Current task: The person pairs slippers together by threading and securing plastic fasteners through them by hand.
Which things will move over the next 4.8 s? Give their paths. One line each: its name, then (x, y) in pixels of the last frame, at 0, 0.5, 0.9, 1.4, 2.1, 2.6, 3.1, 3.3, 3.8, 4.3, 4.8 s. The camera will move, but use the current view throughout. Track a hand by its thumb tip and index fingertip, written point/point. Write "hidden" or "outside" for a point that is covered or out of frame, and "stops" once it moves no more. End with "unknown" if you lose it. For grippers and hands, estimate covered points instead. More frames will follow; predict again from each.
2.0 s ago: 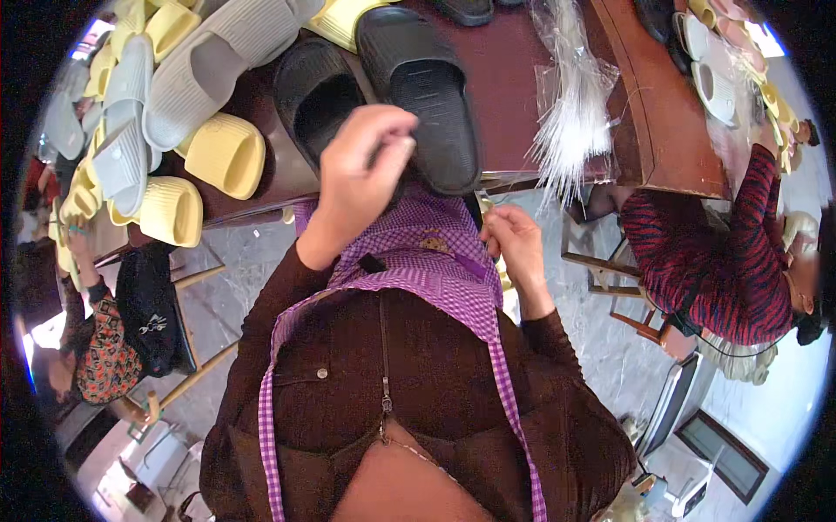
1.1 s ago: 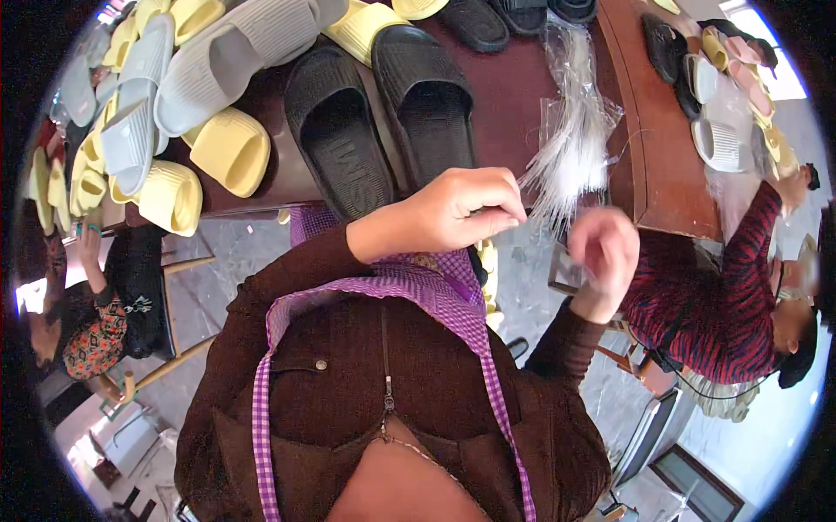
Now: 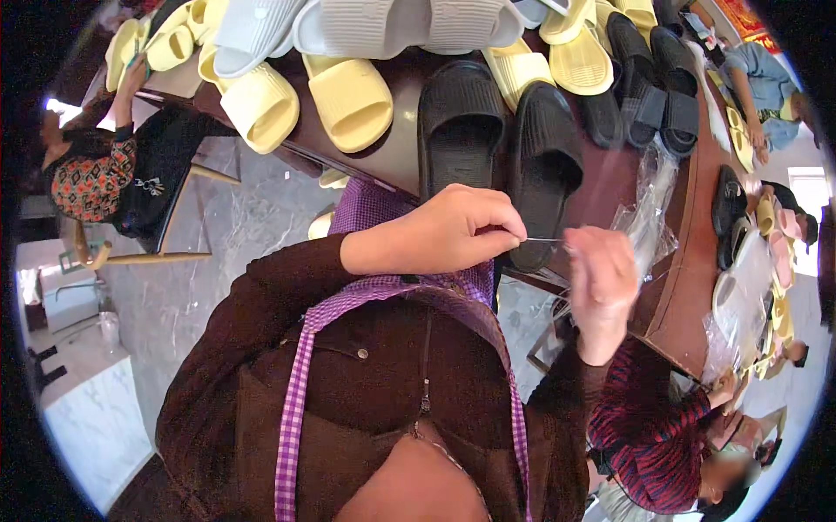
black slipper (left foot): (461, 133) (461, 133) (461, 133) (461, 133) (461, 133) (458, 131) (468, 199) (465, 207) (472, 212) (459, 143) (458, 139)
black slipper (right foot): (543, 170) (543, 170) (543, 170) (541, 170) (500, 190) stops
clear plastic fastener: (541, 240) (553, 286) (511, 241) (538, 190) (521, 172) hidden hidden hidden hidden hidden hidden
tied pair of yellow slippers: hidden hidden hidden hidden hidden hidden (396, 112) (401, 108) (378, 115) (785, 160) (773, 249)
left hand: (510, 241)/(515, 238) (471, 285)/(479, 272) (479, 237)/(478, 230) (519, 217)/(513, 212) (488, 167)/(486, 163) (480, 157)/(489, 150) (486, 162)/(493, 155) (488, 164)/(495, 156) (499, 160)/(507, 152) (485, 170)/(495, 157) (489, 160)/(494, 149)
right hand: (578, 246)/(577, 235) (583, 298)/(584, 296) (553, 226)/(551, 223) (556, 183)/(556, 170) (569, 114)/(569, 119) (566, 102)/(571, 101) (510, 68)/(508, 68) (517, 76)/(513, 73) (388, 83)/(388, 78) (809, 176)/(812, 173) (573, 111)/(577, 126)

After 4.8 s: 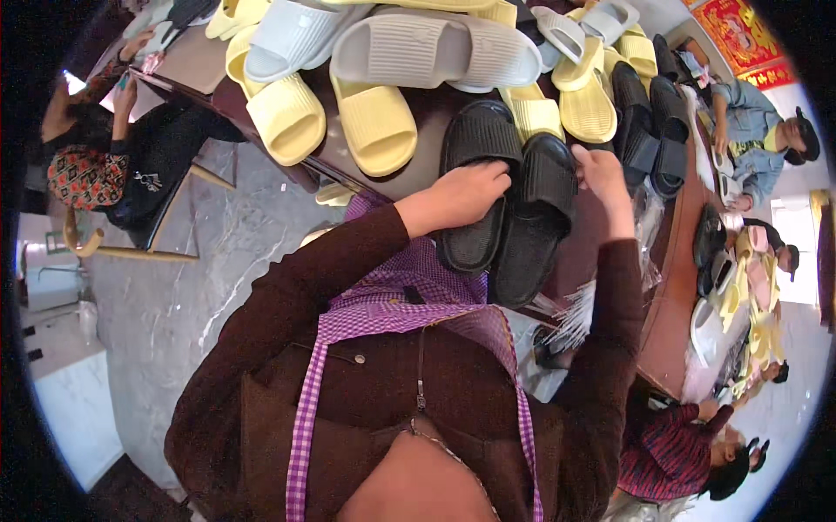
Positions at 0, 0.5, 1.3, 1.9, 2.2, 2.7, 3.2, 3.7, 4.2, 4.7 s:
black slipper (left foot): (475, 176) (473, 174) (469, 179) (468, 175) (471, 220) stops
clear plastic fastener: hidden hidden hidden (512, 130) (520, 112) (520, 118) (526, 121) (524, 126) (520, 132) (516, 137)
left hand: (497, 195)/(503, 186) (492, 194)/(500, 184) (493, 199)/(501, 188) (504, 190)/(513, 175) (514, 116)/(511, 102) (516, 119)/(517, 120) (521, 120)/(522, 122) (517, 124)/(520, 128) (515, 130)/(517, 138) (513, 132)/(513, 138)
right hand: (573, 153)/(574, 167) (584, 153)/(595, 162) (501, 115)/(503, 116) (516, 102)/(513, 105) (533, 103)/(526, 105) (533, 116)/(528, 112) (531, 123)/(529, 116) (529, 127)/(527, 121) (525, 134)/(525, 129) (522, 139)/(523, 133)

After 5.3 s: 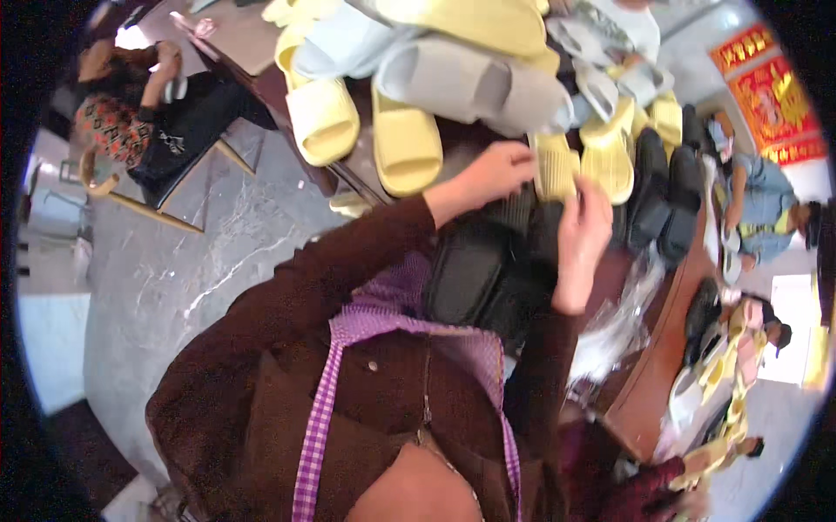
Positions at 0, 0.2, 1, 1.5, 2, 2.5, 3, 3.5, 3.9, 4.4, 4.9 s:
black slipper (left foot): (477, 258) (477, 258) (480, 246) (539, 260) (632, 260) (724, 396) (690, 318) stops
black slipper (right foot): (529, 281) (529, 281) (556, 250) (612, 260) (682, 271) (755, 380) (718, 326) (720, 317) (714, 332) stops
yellow slipper with sole sticker: (468, 20) (468, 20) (503, 94) (506, 96) (689, 137) (746, 299) (712, 271) stops
gray ribbed slipper (left foot): (444, 78) (444, 78) (444, 78) (444, 78) (444, 78) (444, 78) (444, 78) (444, 78) (444, 78) (444, 78) (449, 95)
left hand: (537, 173)/(536, 169) (490, 103)/(486, 72) (456, 105)/(471, 91) (452, 111)/(469, 93) (657, 131)/(671, 103) (738, 322)/(748, 295) (624, 313)/(621, 304) (233, 446)/(303, 265) (131, 284)/(192, 138) (435, 86)/(461, 28) (493, 97)/(534, 78)
right hand: (574, 189)/(579, 180) (553, 258)/(560, 245) (502, 255)/(535, 229) (578, 281)/(593, 258) (652, 268)/(668, 246) (740, 411)/(747, 411) (701, 332)/(707, 311) (701, 347)/(718, 336) (717, 312)/(729, 300) (469, 246)/(468, 226) (467, 255)/(464, 243)

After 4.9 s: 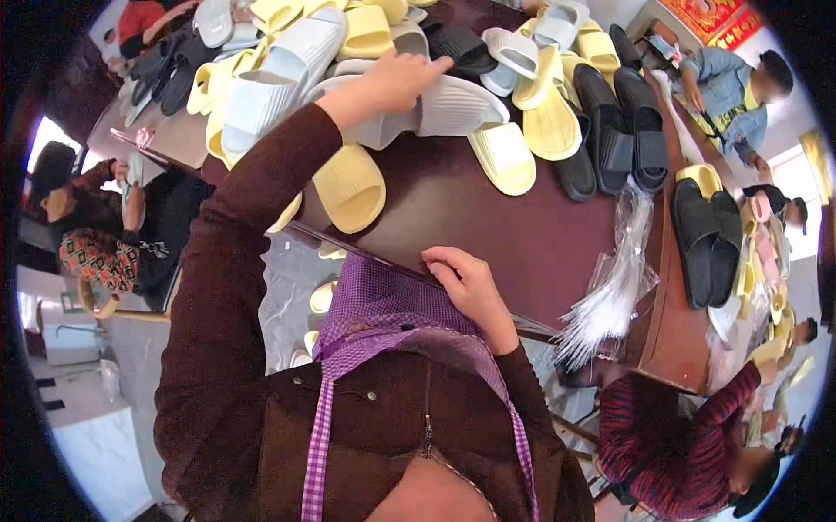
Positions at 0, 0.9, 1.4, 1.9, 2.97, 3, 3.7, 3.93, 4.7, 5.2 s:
gray ribbed slipper (left foot): (372, 120) (416, 161) (415, 161) (401, 192) (419, 199) stops
gray ribbed slipper (right foot): (455, 107) (468, 241) (494, 253) (561, 244) (490, 206) stops
clear plastic fastener: hidden hidden hidden hidden (588, 357) (588, 356) (622, 441) (619, 425) (593, 330) (521, 242)
left hand: (411, 105)/(441, 71) (381, 143)/(395, 141) (359, 141)/(371, 138) (372, 109)/(382, 112) (486, 279)/(498, 262) (495, 290)/(508, 274) (568, 348)/(599, 325) (568, 347)/(604, 327) (562, 306)/(576, 296) (435, 293)/(437, 284)
right hand: (437, 265)/(431, 254) (503, 280)/(504, 263) (537, 307)/(545, 276) (636, 221)/(631, 204) (594, 370)/(594, 371) (589, 370)/(588, 372) (633, 469)/(628, 472) outside (625, 358)/(619, 361) (573, 233)/(567, 237)

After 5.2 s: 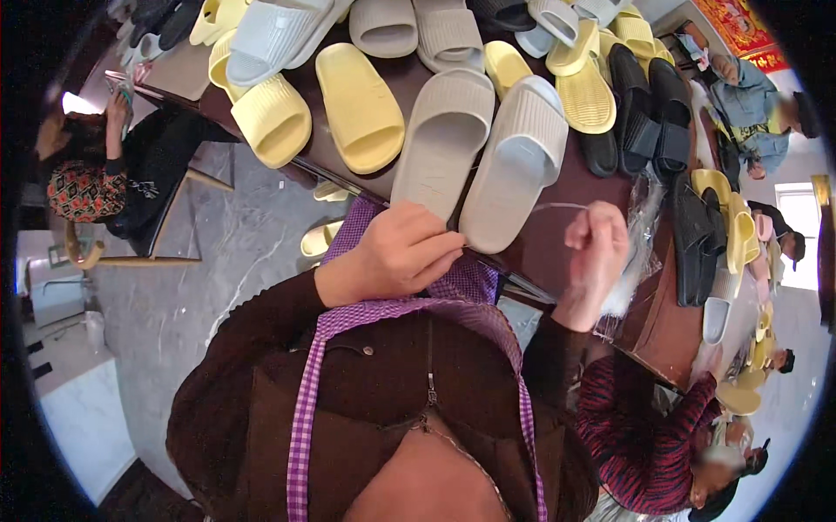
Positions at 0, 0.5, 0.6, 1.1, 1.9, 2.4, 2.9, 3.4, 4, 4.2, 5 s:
clear plastic fastener: (549, 206) (460, 225) (460, 224) (496, 209) (454, 211) (457, 210) (533, 146) hidden hidden hidden hidden
left hand: (452, 247)/(457, 238) (420, 246)/(414, 249) (417, 243)/(409, 249) (449, 217)/(438, 224) (435, 227)/(427, 232) (438, 228)/(429, 229) (497, 168)/(488, 168) (500, 167)/(492, 164) (485, 169)/(491, 151) (485, 172)/(493, 150) (486, 161)/(488, 147)
right hand: (598, 206)/(591, 209) (518, 190)/(513, 193) (517, 192)/(513, 193) (529, 204)/(524, 205) (473, 213)/(471, 202) (482, 201)/(480, 192) (562, 155)/(558, 141) (565, 105)/(574, 119) (551, 56)/(552, 57) (487, 61)/(486, 61) (453, 63)/(453, 66)

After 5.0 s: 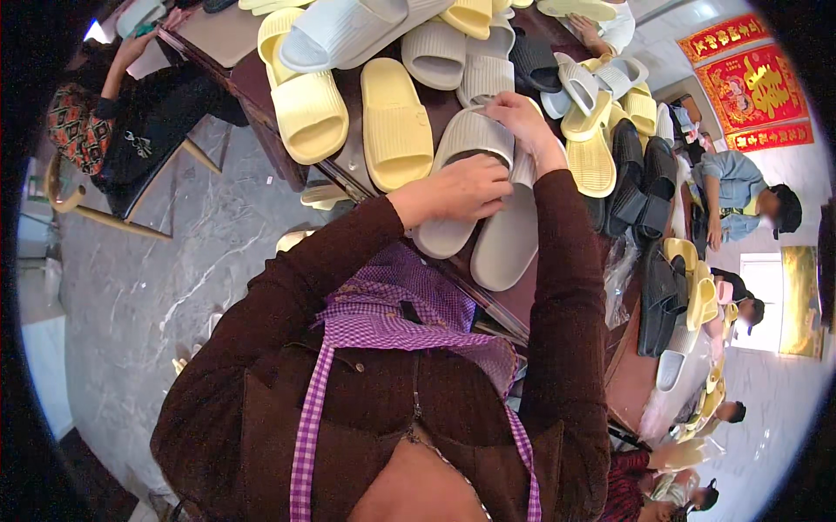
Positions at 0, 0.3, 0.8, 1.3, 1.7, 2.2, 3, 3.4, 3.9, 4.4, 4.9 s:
gray ribbed slipper (left foot): (461, 172) (458, 232) (458, 232) (458, 232) (458, 232) (458, 232) (458, 232) (480, 240) (710, 301) (712, 323) (712, 323)
gray ribbed slipper (right foot): (508, 222) (508, 222) (508, 222) (508, 222) (508, 222) (508, 222) (520, 247) (547, 260) (738, 310) (728, 334) (728, 334)
clear plastic fastener: hidden (520, 129) (528, 155) (532, 156) (527, 158) (522, 163) hidden hidden hidden hidden hidden
left hand: (502, 207)/(506, 195) (506, 182)/(517, 163) (517, 156)/(516, 153) (528, 155)/(530, 154) (523, 154)/(525, 158) (519, 157)/(519, 161) (437, 197)/(442, 177) (435, 199)/(440, 187) (441, 223)/(446, 211) (411, 214)/(415, 199) (495, 179)/(503, 160)
right hand: (486, 110)/(484, 112) (525, 121)/(523, 121) (534, 159)/(531, 157) (537, 163)/(536, 157) (531, 163)/(530, 157) (528, 166)/(527, 160) (495, 254)/(504, 254) (507, 255)/(516, 260) (734, 297)/(738, 300) (571, 197)/(574, 189) (587, 182)/(593, 176)

